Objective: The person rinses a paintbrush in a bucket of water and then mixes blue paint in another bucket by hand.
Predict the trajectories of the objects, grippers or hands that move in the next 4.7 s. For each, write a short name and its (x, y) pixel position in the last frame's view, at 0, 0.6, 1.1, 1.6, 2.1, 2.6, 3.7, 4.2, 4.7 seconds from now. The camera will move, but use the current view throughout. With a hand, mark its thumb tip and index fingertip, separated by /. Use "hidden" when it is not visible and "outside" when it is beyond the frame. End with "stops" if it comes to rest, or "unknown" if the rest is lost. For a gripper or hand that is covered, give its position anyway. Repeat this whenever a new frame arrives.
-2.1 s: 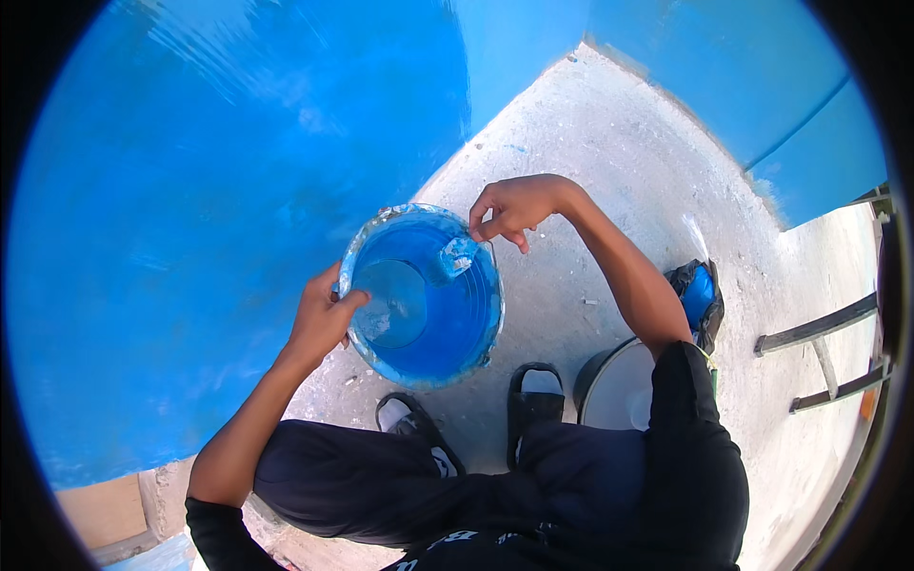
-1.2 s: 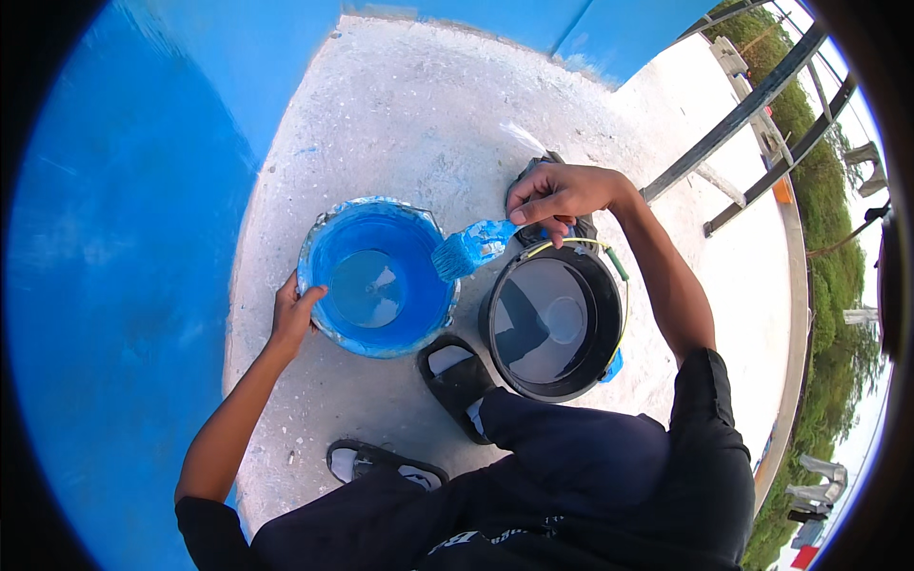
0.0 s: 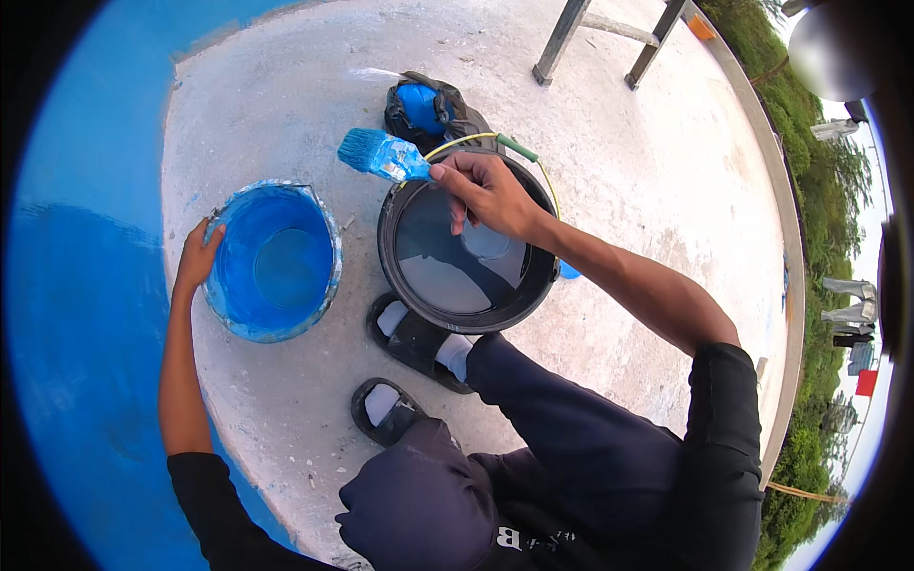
blue paint-stained bucket: (273, 261) (296, 297) (334, 359) (476, 414) (507, 369) (521, 365) stops
blue paintbrush: (400, 161) (460, 164) (471, 192) (496, 189) (510, 185) (522, 171) (520, 166) (529, 166) (523, 179)
small clear plastic cup: (487, 238) (487, 238) (487, 238) (487, 238) (487, 238) (487, 238) (473, 211) (466, 189) (465, 175)
left hand: (219, 225)/(214, 218) (237, 262)/(242, 262) (248, 342)/(234, 337) (385, 380)/(370, 376) (441, 364)/(427, 352) (448, 204)/(431, 212) (449, 215)/(454, 195) (437, 187)/(440, 166) (434, 178)/(441, 159)
right hand: (431, 174)/(438, 195) (488, 165)/(498, 184) (498, 188)/(507, 202) (525, 189)/(527, 217) (539, 189)/(538, 218) (551, 178)/(539, 201) (555, 177)/(538, 187) (563, 175)/(544, 189) (558, 189)/(546, 202)

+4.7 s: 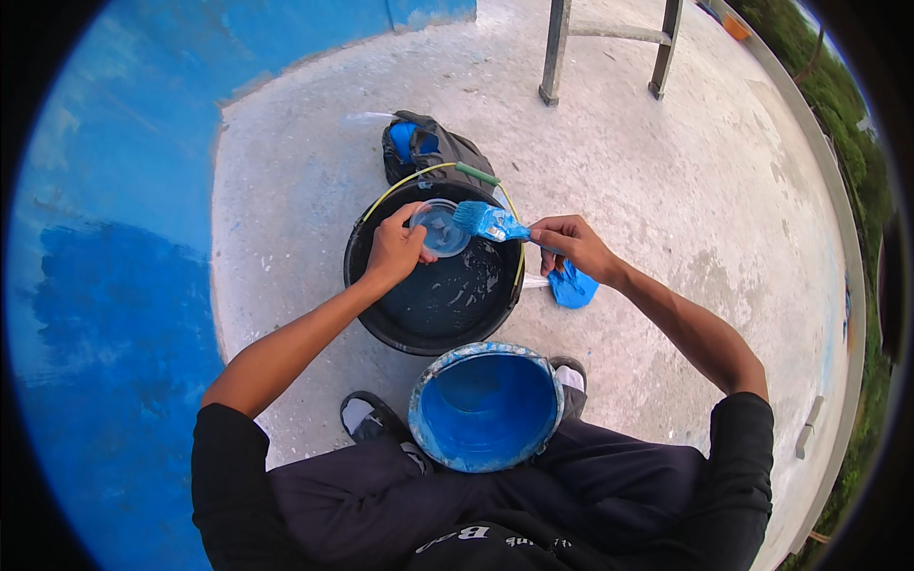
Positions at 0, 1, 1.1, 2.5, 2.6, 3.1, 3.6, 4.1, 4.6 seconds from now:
blue paintbrush: (501, 226) (489, 252) (488, 257) (496, 246) (494, 243) (493, 251) (487, 253) (488, 246) (493, 247)
small clear plastic cup: (440, 228) (455, 250) (455, 250) (433, 242) (432, 242) (437, 243) (434, 244) stops
left hand: (420, 229)/(429, 208) (438, 250)/(445, 226) unknown
right hand: (535, 234)/(528, 246) (516, 262)/(513, 260) (516, 264)/(512, 262) (523, 253)/(519, 248) (523, 253)/(518, 247) (522, 257)/(515, 252) (516, 260)/(509, 255) (521, 254)/(515, 253) (525, 248)/(515, 263)

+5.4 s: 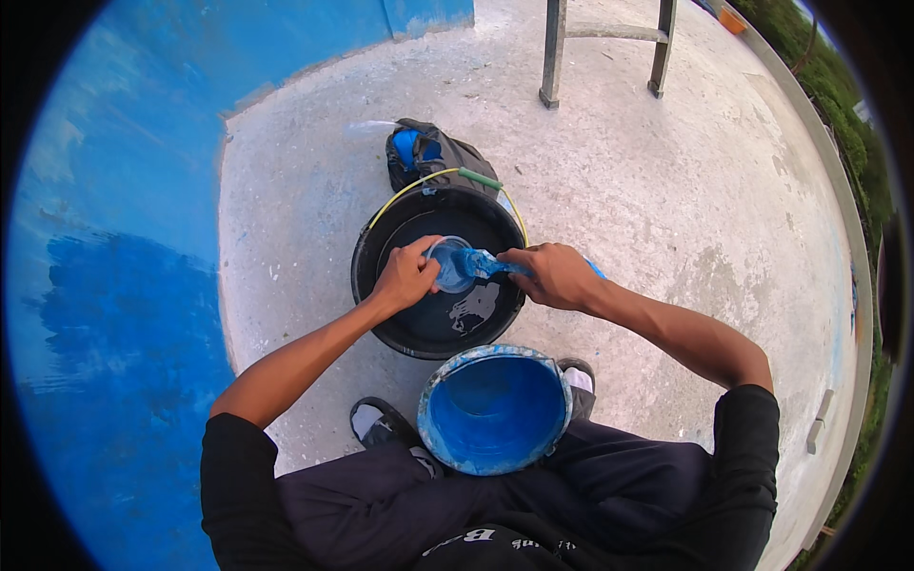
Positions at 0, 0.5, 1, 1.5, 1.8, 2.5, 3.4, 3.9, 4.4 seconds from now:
blue paintbrush: (486, 264) (484, 264) (489, 257) (487, 247) (490, 253) (492, 251) (499, 242) (494, 242) (489, 247)
small clear plastic cup: (451, 264) (454, 264) (438, 252) (433, 248) (438, 250) (437, 250) (438, 252) (441, 264) (443, 276)
left hand: (434, 262)/(443, 241) (437, 261)/(447, 240) (419, 250)/(425, 231) (415, 247)/(421, 229) (419, 247)/(426, 229) (420, 250)/(427, 231) (421, 253)/(427, 237) (424, 263)/(430, 249) (424, 270)/(427, 259)
right hand: (519, 279)/(505, 258) (517, 281)/(505, 262) (520, 270)/(511, 252) (517, 263)/(506, 241) (519, 267)/(508, 249) (519, 264)/(511, 247) (526, 260)/(519, 241) (522, 258)/(515, 240) (520, 262)/(512, 243)

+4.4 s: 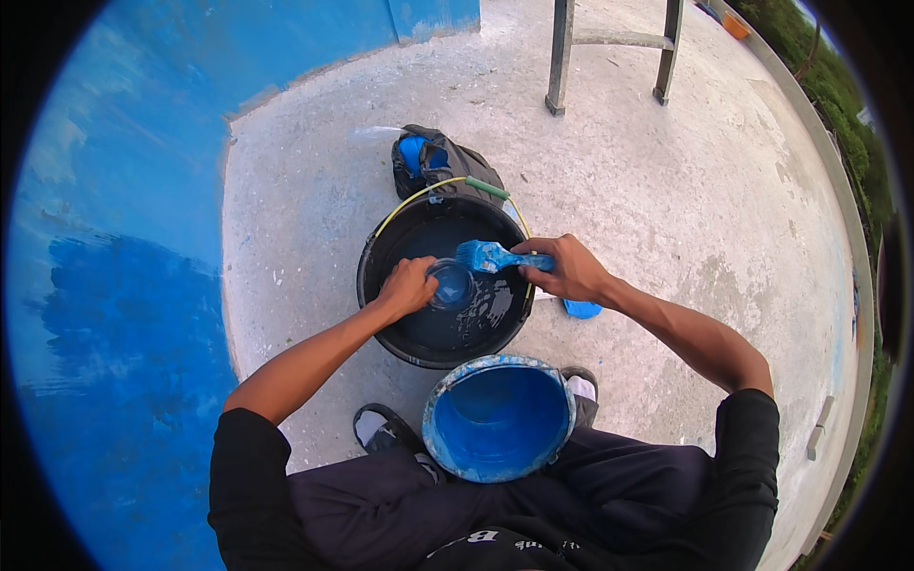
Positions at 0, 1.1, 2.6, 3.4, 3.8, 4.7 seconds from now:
left hand: (431, 278)/(434, 267) (433, 268)/(435, 252) (469, 241)/(456, 270) (472, 246)/(454, 260) (475, 254)/(444, 264) (490, 271)/(492, 253)
right hand: (528, 272)/(519, 253) (526, 265)/(525, 252) (524, 266)/(528, 259) (521, 263)/(524, 257) (527, 271)/(527, 260) (547, 269)/(546, 290)

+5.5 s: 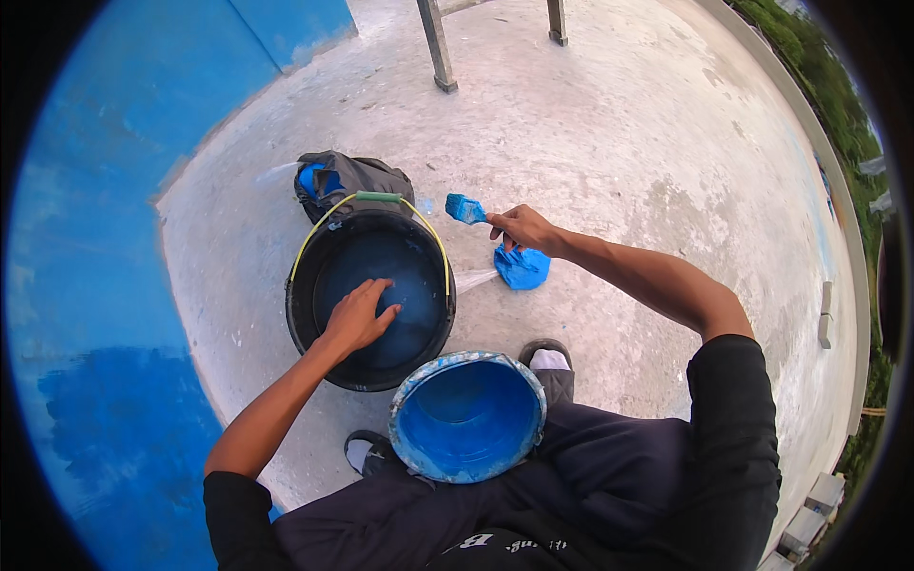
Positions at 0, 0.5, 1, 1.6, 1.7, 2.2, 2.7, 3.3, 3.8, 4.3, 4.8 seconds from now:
blue paintbrush: (476, 213) (480, 198) (422, 231) (414, 243) (432, 316) (489, 358) (487, 369) stops
plastic pouch of blue paint: (521, 267) (521, 267) (521, 267) (521, 267) (521, 267) (521, 267) (521, 267) (521, 267) (514, 268) (503, 279) (484, 305)
left hand: (395, 309)/(387, 285) (392, 312)/(386, 289) (391, 312)/(384, 288) (379, 311)/(371, 286) (377, 310)/(369, 286) (372, 312)/(365, 293) (375, 309)/(368, 292) (376, 302)/(370, 288) (371, 304)/(368, 288) (343, 324)/(343, 308) (493, 319)/(497, 261)
right hand: (487, 215)/(495, 240) (494, 213)/(499, 222) (460, 246)/(459, 229) (463, 254)/(467, 269) (479, 297)/(492, 312) (498, 356)/(513, 347) (509, 242)/(512, 244) (525, 270)/(532, 266) (510, 264)/(521, 267) (503, 260)/(514, 259) (560, 266)/(580, 275)

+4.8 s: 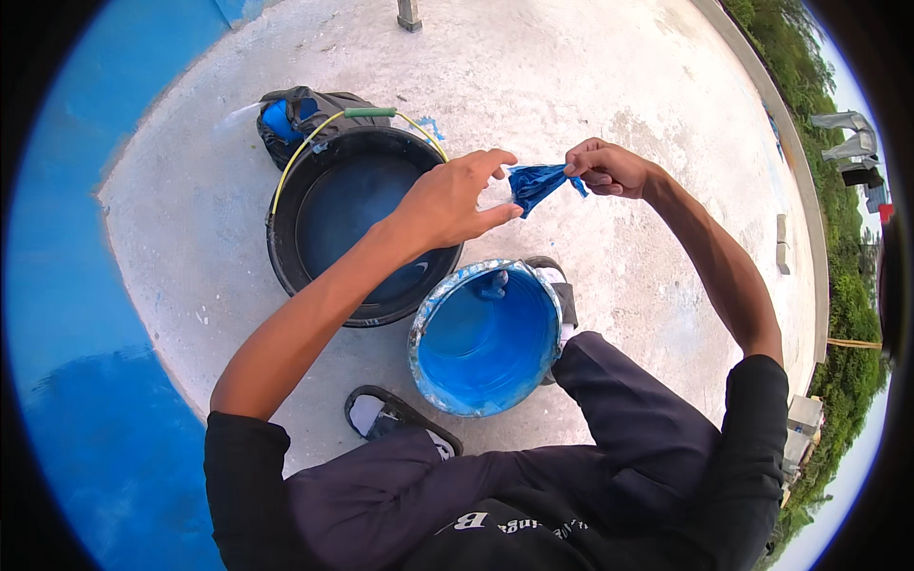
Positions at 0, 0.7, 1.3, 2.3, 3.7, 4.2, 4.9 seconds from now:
plastic pouch of blue paint: (537, 186) (591, 363) (498, 454) (478, 408) (482, 402) stops
left hand: (518, 219)/(513, 164) (606, 369)/(581, 363) (488, 445)/(479, 414) (476, 406)/(475, 426) (473, 406)/(469, 422) (471, 405)/(467, 422) (468, 403)/(462, 418)
right hand: (569, 170)/(590, 177) (653, 361)/(665, 355) (488, 358)/(498, 348) (479, 402)/(449, 441) (461, 381)/(451, 415) (454, 378)/(452, 412) (451, 373)/(443, 406)

